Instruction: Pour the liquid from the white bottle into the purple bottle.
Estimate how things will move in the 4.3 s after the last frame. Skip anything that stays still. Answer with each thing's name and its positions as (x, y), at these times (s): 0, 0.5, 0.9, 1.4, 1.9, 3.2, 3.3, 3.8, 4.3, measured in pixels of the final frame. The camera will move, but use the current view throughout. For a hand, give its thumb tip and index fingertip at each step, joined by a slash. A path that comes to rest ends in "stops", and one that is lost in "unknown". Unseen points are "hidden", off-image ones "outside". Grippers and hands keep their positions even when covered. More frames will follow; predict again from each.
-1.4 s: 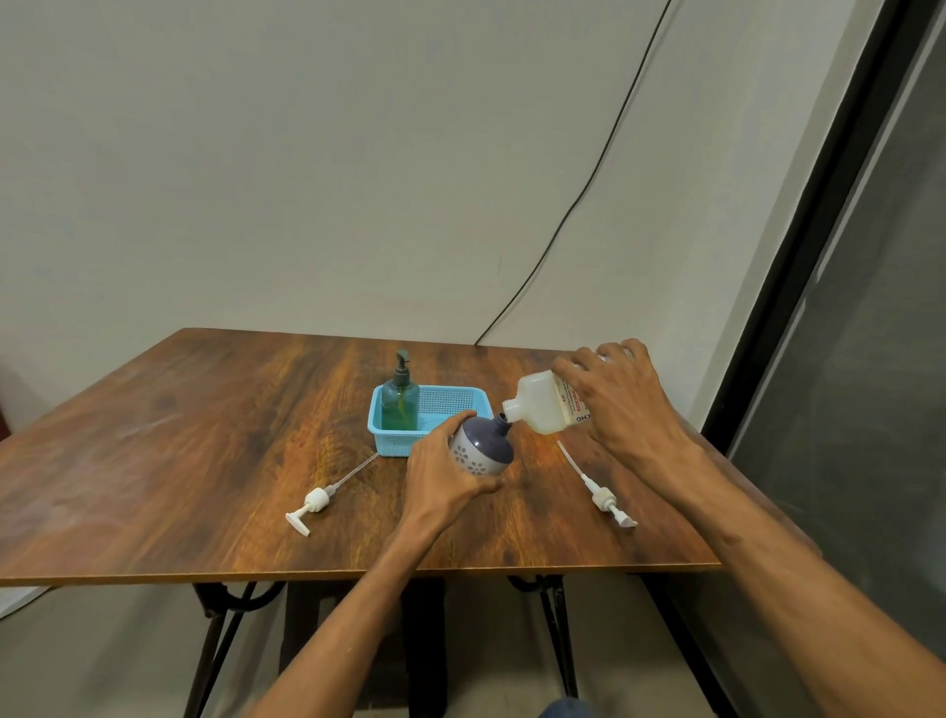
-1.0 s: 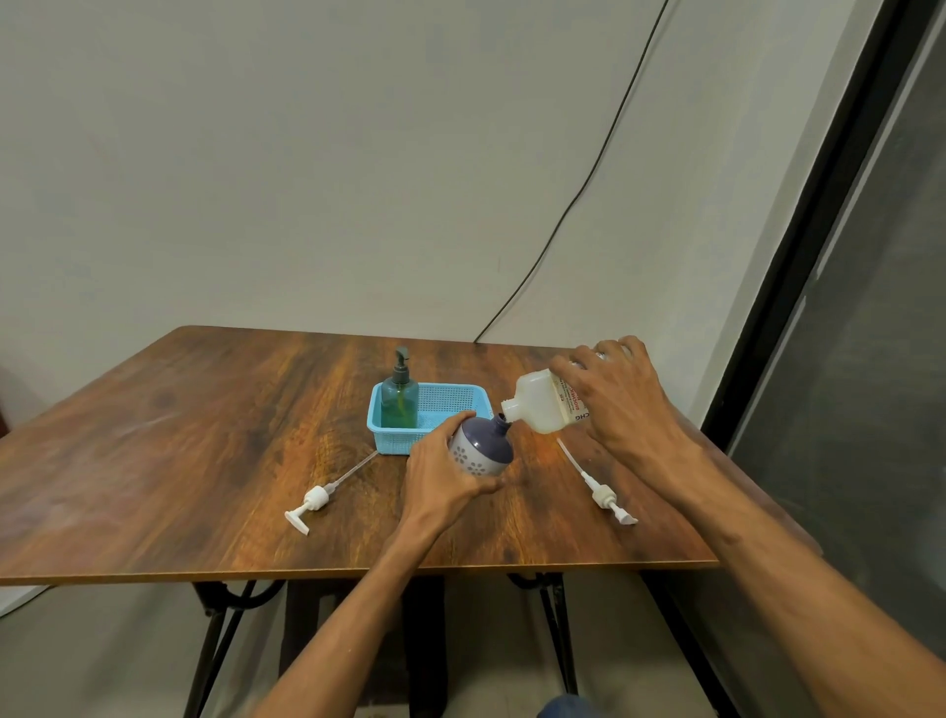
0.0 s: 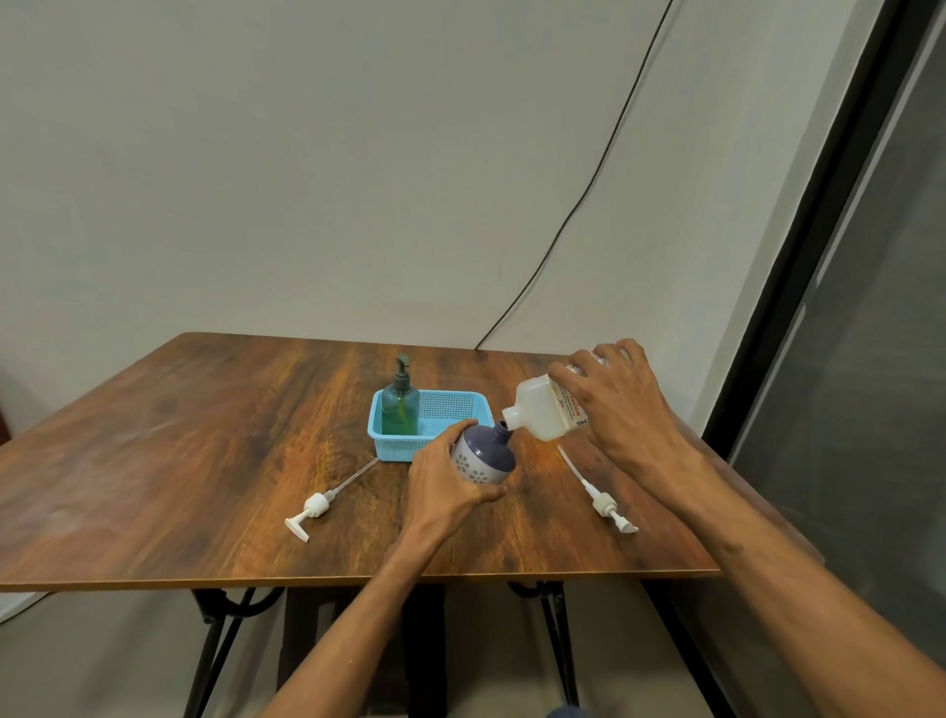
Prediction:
purple bottle: (483, 454) (483, 455) (483, 456) (483, 457) (482, 458) (477, 456) (475, 456) (461, 475) (463, 481)
white translucent bottle: (554, 406) (554, 404) (554, 404) (551, 403) (548, 401) (549, 412) (547, 416) (550, 463) (554, 472)
left hand: (507, 485)/(471, 426) (511, 487)/(473, 426) (511, 488)/(474, 426) (512, 491)/(475, 427) (512, 490)/(474, 429) (511, 485)/(467, 428) (508, 483)/(468, 428) (493, 486)/(448, 436) (494, 492)/(451, 442)
right hand: (575, 418)/(555, 372) (580, 416)/(559, 373) (591, 415)/(564, 376) (586, 416)/(559, 374) (584, 411)/(558, 373) (573, 436)/(558, 383) (569, 447)/(560, 389) (524, 486)/(565, 444) (524, 485)/(574, 452)

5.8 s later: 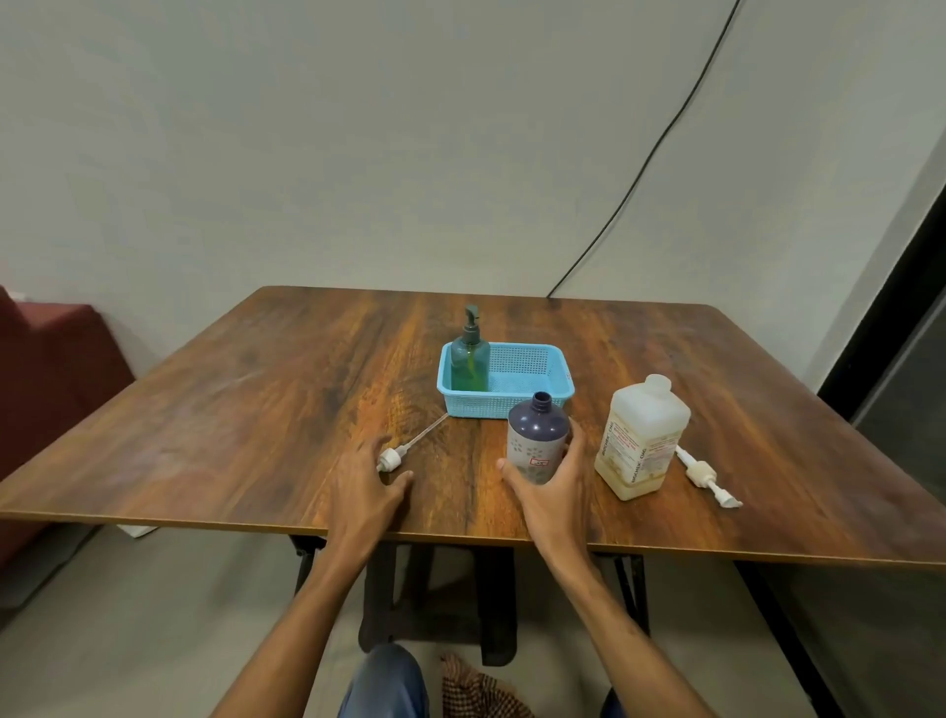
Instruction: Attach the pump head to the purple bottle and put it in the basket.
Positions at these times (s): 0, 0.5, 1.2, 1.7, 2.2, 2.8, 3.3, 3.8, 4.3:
white pump head: (390, 459) (389, 450) (482, 356) (505, 351) (540, 349) (542, 386) (542, 389) stops
left hand: (414, 474)/(391, 437) (401, 458)/(393, 432) (497, 359)/(484, 350) (515, 362)/(499, 359) (552, 360)/(536, 364) (555, 398)/(538, 393) (554, 407)/(545, 401) (565, 406)/(534, 371) (539, 401)/(545, 376)

